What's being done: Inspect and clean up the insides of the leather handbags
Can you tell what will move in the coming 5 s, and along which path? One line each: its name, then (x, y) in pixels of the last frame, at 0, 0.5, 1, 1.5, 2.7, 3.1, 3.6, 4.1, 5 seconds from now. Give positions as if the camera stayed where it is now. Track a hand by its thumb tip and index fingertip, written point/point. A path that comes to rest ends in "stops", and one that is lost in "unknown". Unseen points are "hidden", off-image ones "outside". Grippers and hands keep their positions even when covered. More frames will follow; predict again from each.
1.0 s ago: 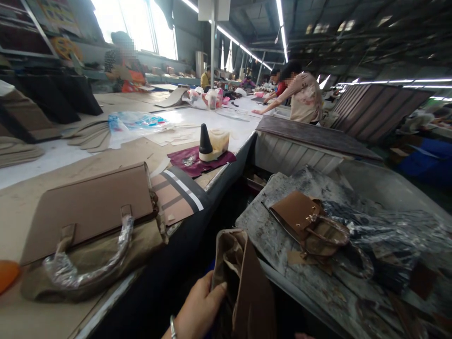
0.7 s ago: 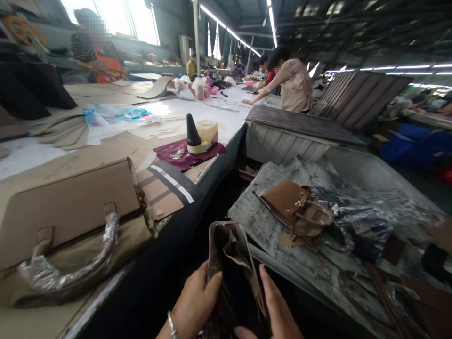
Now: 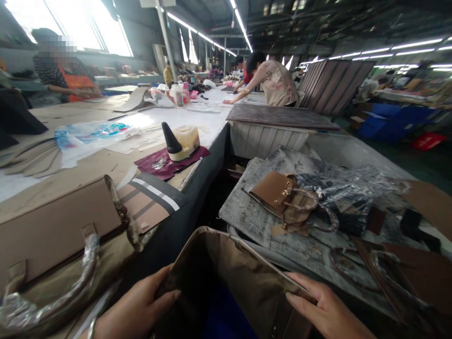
taupe leather handbag with olive lining: (230, 287) (237, 284) (226, 279) (230, 274) (241, 274) (235, 263) (209, 263) (206, 270) (215, 279)
left hand: (177, 287)/(185, 263) (223, 281)/(233, 271) (212, 305)/(216, 305) (220, 298)/(223, 294) (241, 254)/(233, 257) (228, 243)/(222, 250) (208, 298)/(209, 311) (194, 316)/(210, 309) (198, 267)/(206, 275)
right hand: (285, 290)/(270, 271) (278, 318)/(265, 292) (273, 307)/(256, 283) (272, 299)/(252, 290) (264, 280)/(256, 277) (255, 268)/(251, 267) (257, 270)/(246, 268) (263, 281)/(249, 289) (247, 268)/(242, 269)

